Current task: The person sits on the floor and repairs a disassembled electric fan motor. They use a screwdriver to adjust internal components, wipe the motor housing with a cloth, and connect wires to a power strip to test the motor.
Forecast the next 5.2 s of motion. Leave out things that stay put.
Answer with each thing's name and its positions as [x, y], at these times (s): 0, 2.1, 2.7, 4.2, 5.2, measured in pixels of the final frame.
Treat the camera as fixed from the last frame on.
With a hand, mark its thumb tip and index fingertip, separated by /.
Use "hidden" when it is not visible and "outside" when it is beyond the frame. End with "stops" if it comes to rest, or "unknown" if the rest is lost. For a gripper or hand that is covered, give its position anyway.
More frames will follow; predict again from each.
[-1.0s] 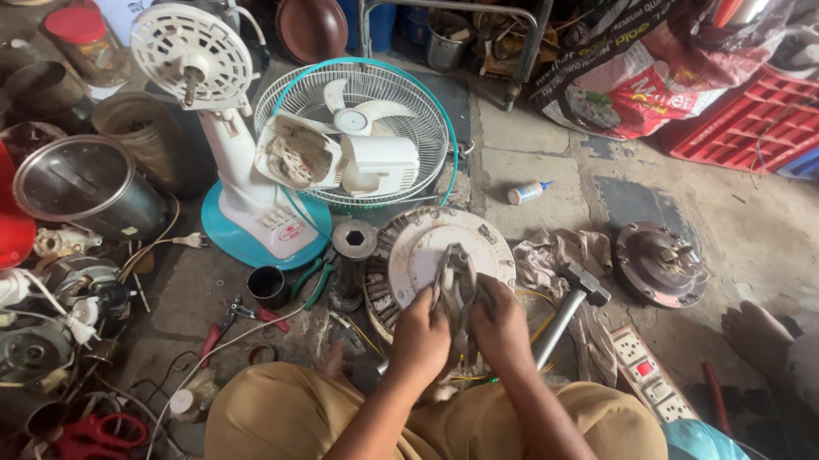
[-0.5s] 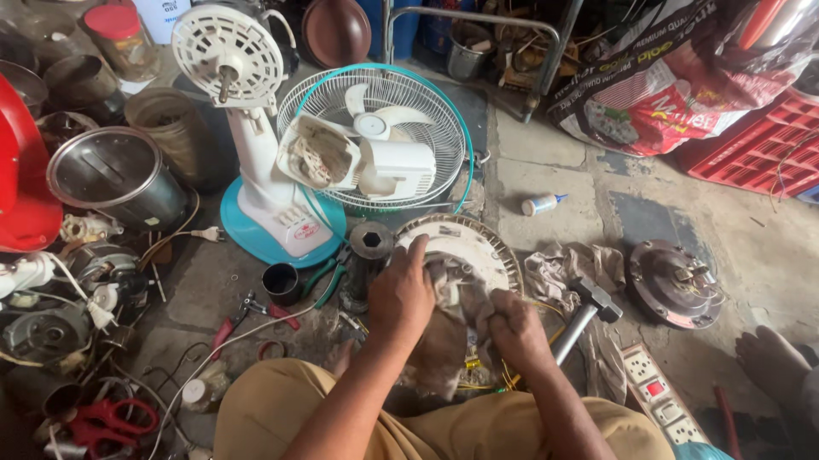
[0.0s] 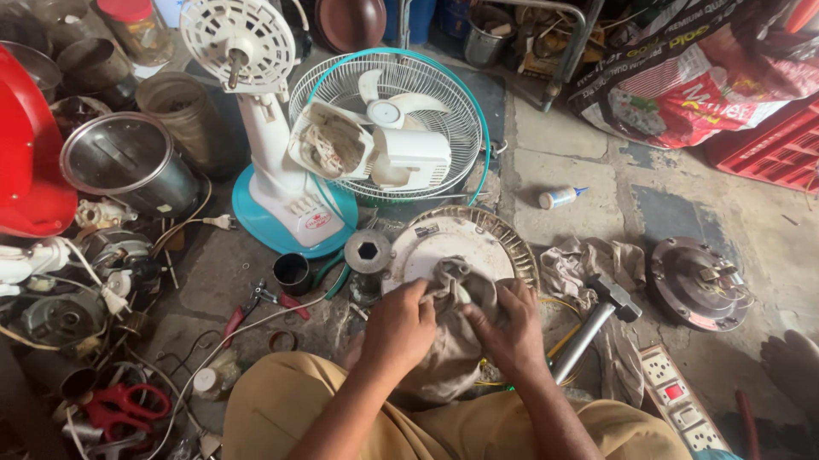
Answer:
round white fan motor: [450, 271] [476, 289] [466, 290] [473, 289] [501, 326]
dirty beige wiping cloth: [450, 326] hidden [513, 264] [538, 302] hidden
left hand: [429, 297]/[427, 294] [424, 324]/[405, 305] [417, 291]/[408, 281] [427, 279]/[423, 270] [428, 300]/[447, 290]

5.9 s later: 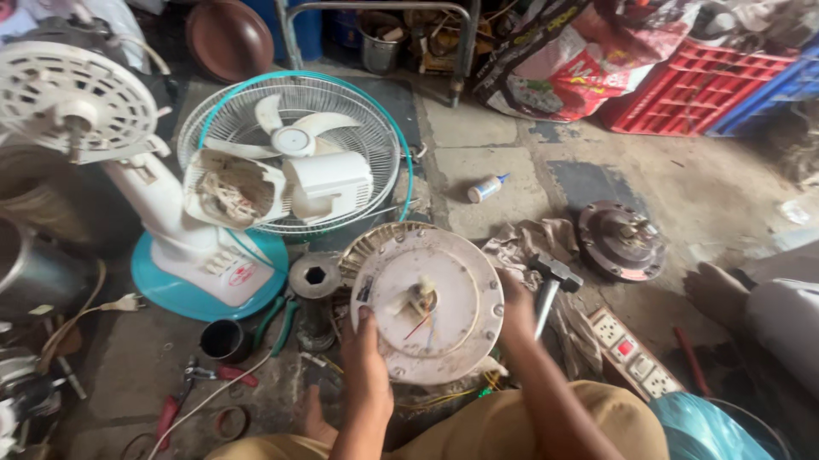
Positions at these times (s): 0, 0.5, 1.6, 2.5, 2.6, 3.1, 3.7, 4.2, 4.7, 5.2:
silver cylindrical capacitor: [439, 386] [439, 386] [379, 391] [413, 437] [427, 434] [450, 328] [422, 300] [420, 295] [410, 291] [410, 291]
left hand: [363, 310]/[367, 294] [369, 274]/[366, 272] [374, 374]/[347, 348] outside/[399, 428] [436, 455]/[415, 423] [392, 305]/[386, 278] [402, 314]/[409, 280] [412, 292]/[403, 274] [431, 346]/[441, 338] [444, 345]/[447, 335]
right hand: [481, 278]/[472, 267] [482, 294]/[484, 289] [495, 286]/[489, 273] [441, 439]/[427, 409] [442, 426]/[434, 409] [459, 350]/[466, 325] [429, 324]/[435, 298] [467, 308]/[470, 294] [484, 305]/[482, 311] [478, 293]/[471, 293]

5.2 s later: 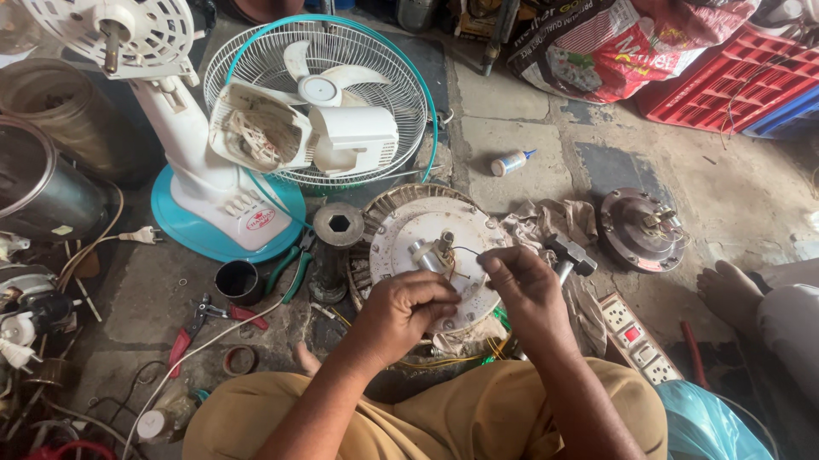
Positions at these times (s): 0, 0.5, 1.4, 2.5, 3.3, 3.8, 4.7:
left hand: [453, 311]/[457, 302] [465, 283]/[466, 272] [477, 282]/[474, 270] [481, 277]/[476, 270] [482, 275]/[478, 269] [481, 276]/[478, 268] [439, 243]/[436, 243]
right hand: [491, 264]/[484, 265] [488, 279]/[485, 276] [498, 289]/[496, 295] [511, 287]/[510, 284] [503, 290]/[514, 283] [508, 285]/[508, 283] [488, 289]/[489, 272]

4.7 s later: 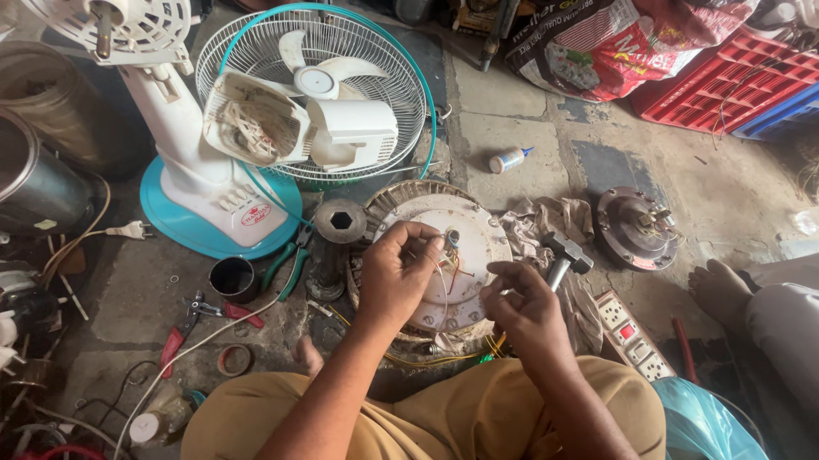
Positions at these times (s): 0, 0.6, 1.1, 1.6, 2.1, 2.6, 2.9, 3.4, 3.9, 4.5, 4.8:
left hand: [440, 241]/[436, 242] [454, 264]/[447, 257] [449, 263]/[441, 258] [443, 296]/[456, 284] [438, 313]/[440, 301] [458, 311]/[472, 300] [477, 289]/[473, 280] [468, 294]/[462, 284] [464, 295]/[459, 285] [468, 297]/[464, 287] [470, 295]/[463, 291]
right hand: [487, 287]/[488, 270] [494, 282]/[493, 283] [453, 303]/[461, 283] [491, 274]/[494, 276] [500, 265]/[496, 270] [489, 274]/[485, 280] [488, 280]/[484, 282] [483, 290]/[485, 282] [482, 286]/[488, 274] [486, 288]/[480, 292] [496, 291]/[498, 282]

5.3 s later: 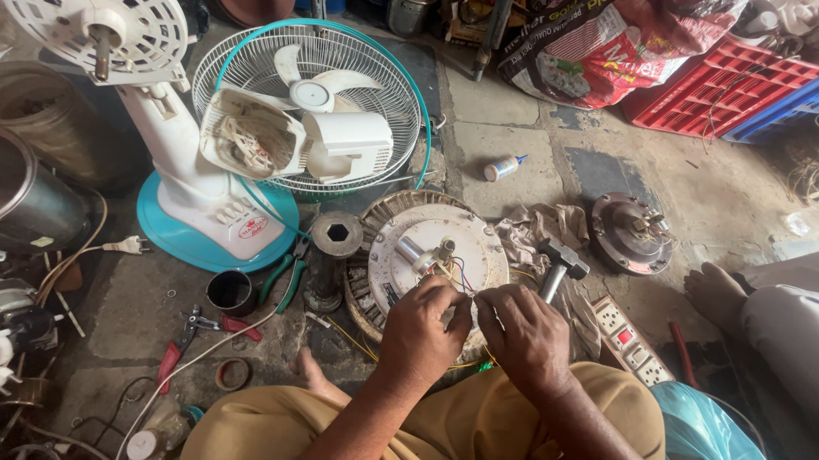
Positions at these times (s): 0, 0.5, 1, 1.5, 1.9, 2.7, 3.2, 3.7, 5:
left hand: [466, 306]/[457, 305] [466, 305]/[458, 305] [469, 308]/[459, 306] [438, 322]/[426, 316] [452, 278]/[448, 267] [440, 289]/[462, 268] [454, 288]/[474, 268] [460, 284]/[477, 268] [459, 284]/[480, 268]
right hand: [482, 307]/[486, 298] [491, 303]/[497, 293] [490, 294]/[482, 302] [464, 288]/[471, 284] [487, 281]/[490, 276] [482, 283]/[487, 269] [498, 283]/[489, 285] [495, 289]/[498, 274] [493, 286]/[498, 279]

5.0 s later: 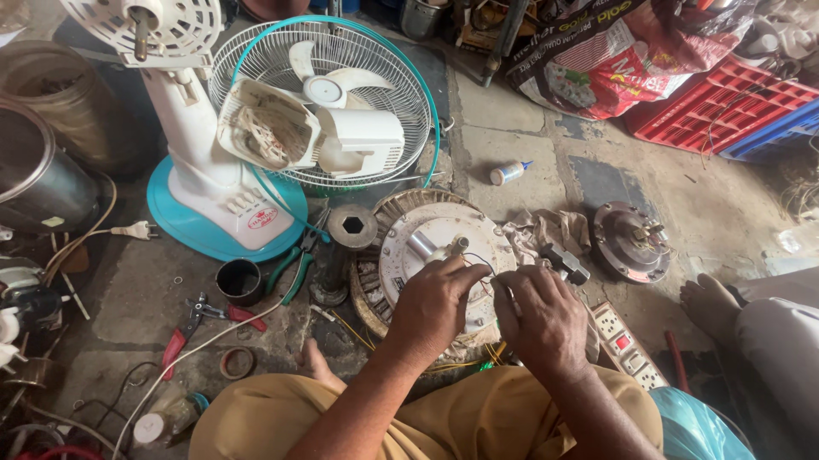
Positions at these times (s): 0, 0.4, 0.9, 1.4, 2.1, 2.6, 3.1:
silver cylindrical capacitor: [425, 248] [425, 248] [430, 255] [440, 258] stops
yellow test wire: [450, 367] [450, 367] [450, 367] [450, 367] [371, 370] [394, 395] [438, 381]
left hand: [465, 283]/[486, 269] [457, 286]/[473, 265] [444, 272]/[414, 234] [293, 246]/[297, 243] [386, 350]/[371, 347] [347, 401]/[338, 366] [392, 372]/[406, 393]
right hand: [498, 287]/[503, 280] [507, 283]/[506, 290] [506, 277]/[505, 281] [466, 370]/[461, 364] [441, 413]/[436, 398] [434, 434]/[434, 421] [485, 363]/[471, 329]

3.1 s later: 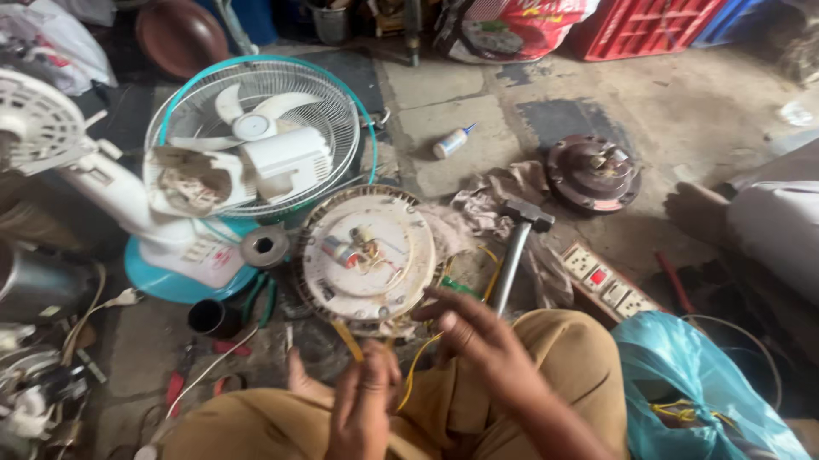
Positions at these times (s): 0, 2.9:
right hand: [439, 330]/[425, 302] [541, 338]/[550, 323]

